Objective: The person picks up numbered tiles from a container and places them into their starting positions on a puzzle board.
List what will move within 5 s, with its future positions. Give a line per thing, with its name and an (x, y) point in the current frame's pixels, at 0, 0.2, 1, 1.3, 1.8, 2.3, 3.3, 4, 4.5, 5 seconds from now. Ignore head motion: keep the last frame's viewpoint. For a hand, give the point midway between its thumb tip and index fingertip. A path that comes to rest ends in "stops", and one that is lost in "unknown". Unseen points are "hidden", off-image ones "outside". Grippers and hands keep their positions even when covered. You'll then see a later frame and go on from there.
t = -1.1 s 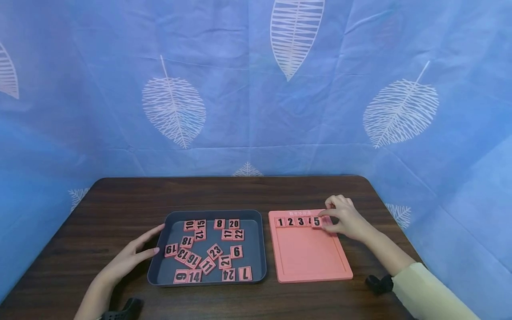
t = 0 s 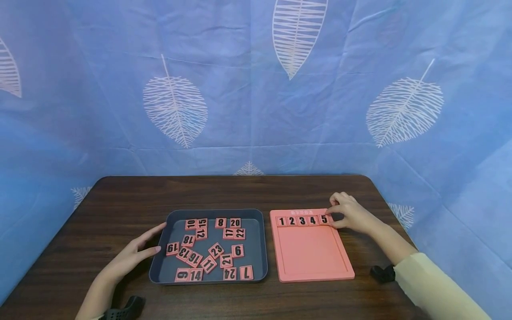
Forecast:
pink number 6 tile: (238, 251) (238, 251) (238, 251) (238, 251) (238, 251) (238, 251) (237, 252) (242, 246) (260, 235) (282, 230)
right hand: (333, 221) (331, 221) (329, 219) (318, 218) (283, 232) (255, 247) (245, 253) (249, 248) (268, 237) (290, 232)

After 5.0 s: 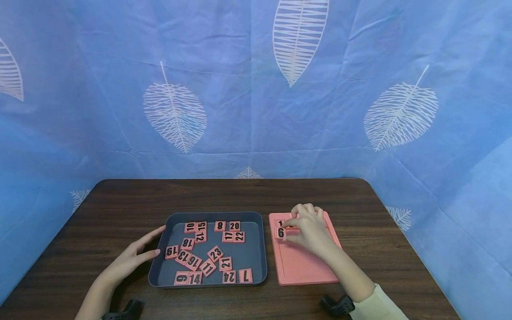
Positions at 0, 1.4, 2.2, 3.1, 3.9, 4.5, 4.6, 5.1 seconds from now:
right hand: (289, 235) (290, 237) (271, 235) (230, 254) (204, 280) (200, 281) (200, 278) (204, 256)

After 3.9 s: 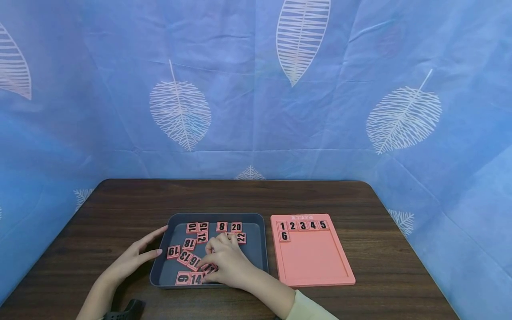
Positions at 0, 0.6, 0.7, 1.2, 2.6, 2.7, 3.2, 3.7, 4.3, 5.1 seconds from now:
pink number 7 tile: (245, 274) (245, 274) (245, 274) (245, 274) (245, 274) (245, 274) (245, 274) (245, 274) (266, 240) (297, 235)
right hand: (204, 275) (199, 276) (200, 273) (204, 252) (239, 260) (243, 263) (250, 272) (252, 269) (276, 245) (305, 242)

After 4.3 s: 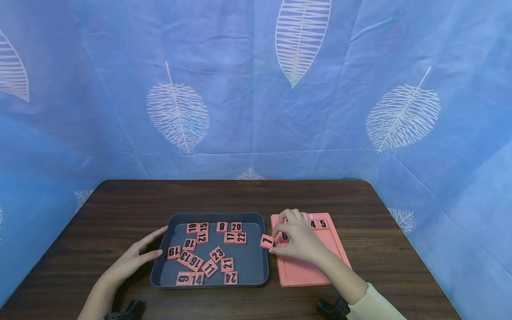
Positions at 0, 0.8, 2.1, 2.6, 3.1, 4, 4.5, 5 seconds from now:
pink number 7 tile: (267, 242) (298, 236) hidden hidden hidden hidden hidden hidden
right hand: (277, 247) (307, 243) (282, 223) (249, 219) (231, 221) (227, 226) (230, 230) (239, 224)

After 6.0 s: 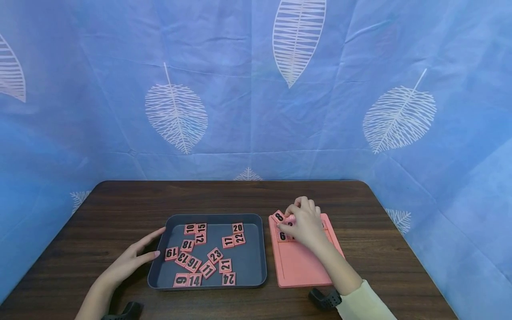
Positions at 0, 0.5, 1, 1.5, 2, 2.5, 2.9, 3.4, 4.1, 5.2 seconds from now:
pink number 8 tile: (279, 217) (300, 228) (307, 235) stops
right hand: (288, 223) (309, 235) (316, 243) (313, 243) (314, 241) (304, 233) (281, 235) (231, 251) (193, 277) (185, 281)

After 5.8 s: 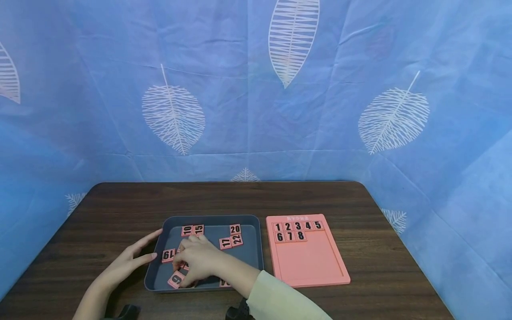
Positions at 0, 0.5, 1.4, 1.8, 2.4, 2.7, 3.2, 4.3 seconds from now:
pink number 9 tile: (176, 279) (176, 277) (229, 250) (265, 243) (307, 238) (311, 235) (311, 235) hidden
right hand: (184, 282) (186, 278) (237, 252) (274, 246) (314, 239) (319, 236) (319, 235) (294, 234)

